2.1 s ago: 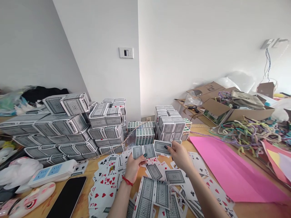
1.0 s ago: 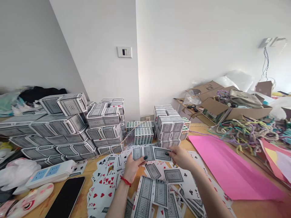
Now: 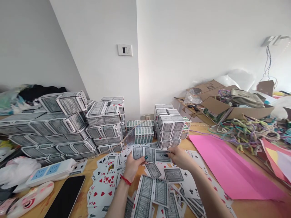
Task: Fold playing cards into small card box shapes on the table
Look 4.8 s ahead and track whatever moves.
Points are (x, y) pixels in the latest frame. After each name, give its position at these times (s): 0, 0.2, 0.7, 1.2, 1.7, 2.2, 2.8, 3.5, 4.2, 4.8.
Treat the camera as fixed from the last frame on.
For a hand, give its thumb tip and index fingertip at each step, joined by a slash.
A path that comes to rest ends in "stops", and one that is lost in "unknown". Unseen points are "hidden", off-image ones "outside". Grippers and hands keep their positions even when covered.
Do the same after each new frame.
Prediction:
gray-backed playing card: (163, 156) (163, 155) (161, 153) (160, 153) (159, 155) (158, 153) (159, 153) (160, 155) (155, 146) (156, 155)
left hand: (146, 156)/(142, 151) (146, 157)/(141, 151) (145, 156)/(141, 150) (146, 156)/(141, 152) (147, 157)/(143, 151) (147, 155)/(144, 151) (147, 156)/(145, 153) (148, 158)/(146, 156) (144, 154)/(143, 152) (148, 157)/(146, 151)
right hand: (169, 155)/(172, 159) (169, 154)/(172, 159) (166, 150)/(169, 156) (165, 150)/(167, 156) (162, 152)/(164, 158) (158, 152)/(165, 157) (159, 151)/(165, 154) (158, 153)/(163, 157) (157, 153)/(157, 144) (156, 153)/(155, 158)

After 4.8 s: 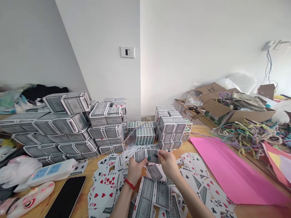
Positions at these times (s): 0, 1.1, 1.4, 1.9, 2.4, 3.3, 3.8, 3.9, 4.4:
folded interlocked playing cards: (146, 156) (143, 150) (146, 151) (145, 152) (145, 152) stops
left hand: (149, 158)/(147, 153) (144, 155)/(141, 151) (145, 155)/(142, 151) (142, 154)/(138, 149) (138, 153)/(134, 145) (139, 153)/(135, 146) (140, 154)/(135, 146) stops
right hand: (158, 155)/(156, 160) (155, 162)/(151, 156) (152, 161)/(150, 154) (148, 164)/(146, 155) (152, 162)/(152, 149) (155, 165)/(157, 151) (156, 163)/(157, 151) (156, 162)/(158, 151) (158, 158)/(158, 151)

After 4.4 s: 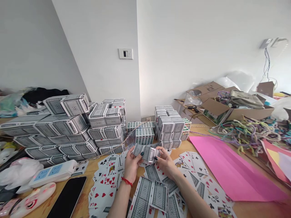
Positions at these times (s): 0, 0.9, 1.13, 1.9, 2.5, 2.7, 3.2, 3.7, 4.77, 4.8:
left hand: (141, 154)/(135, 146) (143, 153)/(137, 145) (143, 153)/(137, 145) (143, 154)/(135, 144) (148, 158)/(139, 145) (148, 157)/(138, 145) (145, 155)/(138, 145) (142, 154)/(140, 146) (138, 154)/(141, 145) (138, 154)/(141, 145)
right hand: (157, 157)/(157, 151) (156, 157)/(157, 154) (156, 157)/(156, 153) (156, 157)/(157, 153) (157, 159)/(159, 152) (157, 158)/(158, 151) (156, 155)/(157, 148) (154, 158)/(157, 141) (159, 156)/(155, 153) (160, 154)/(157, 153)

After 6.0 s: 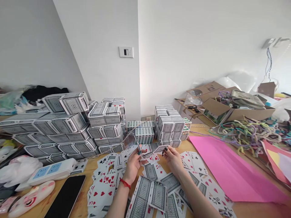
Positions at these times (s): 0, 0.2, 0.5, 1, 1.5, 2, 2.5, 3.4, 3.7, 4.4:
left hand: (139, 154)/(141, 146) (139, 154)/(141, 145) (140, 154)/(141, 146) (141, 154)/(143, 147) (142, 155)/(143, 148) (142, 154)/(143, 148) (143, 155)/(144, 150) stops

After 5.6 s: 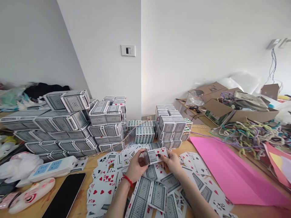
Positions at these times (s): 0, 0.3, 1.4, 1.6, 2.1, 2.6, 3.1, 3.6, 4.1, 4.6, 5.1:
left hand: (151, 166)/(148, 151) (151, 165)/(148, 151) (151, 166)/(150, 152) (151, 166)/(150, 152) (151, 167)/(149, 152) (150, 162)/(147, 150) (147, 155)/(148, 151) (147, 154)/(147, 150) (145, 153)/(145, 149) stops
right hand: (160, 155)/(163, 159) (161, 154)/(163, 158) (158, 156)/(161, 160) (158, 155)/(161, 162) (157, 155)/(160, 160) (165, 149)/(161, 157) (156, 157)/(153, 147) (154, 157)/(152, 148) (166, 148)/(163, 149) (168, 149)/(170, 144) (168, 150)/(171, 147)

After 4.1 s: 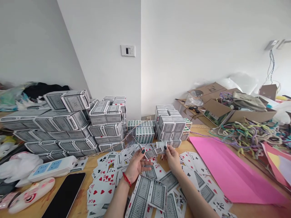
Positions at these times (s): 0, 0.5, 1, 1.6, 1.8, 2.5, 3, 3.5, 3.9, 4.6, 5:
right hand: (165, 147)/(163, 149) (168, 149)/(170, 143) (168, 149)/(170, 147) (168, 150)/(168, 146) (168, 149)/(168, 146) (169, 150)/(168, 148) (169, 148)/(168, 148) (167, 150)/(167, 149) (164, 151)/(163, 150) (164, 152)/(163, 145) (153, 163)/(151, 156)

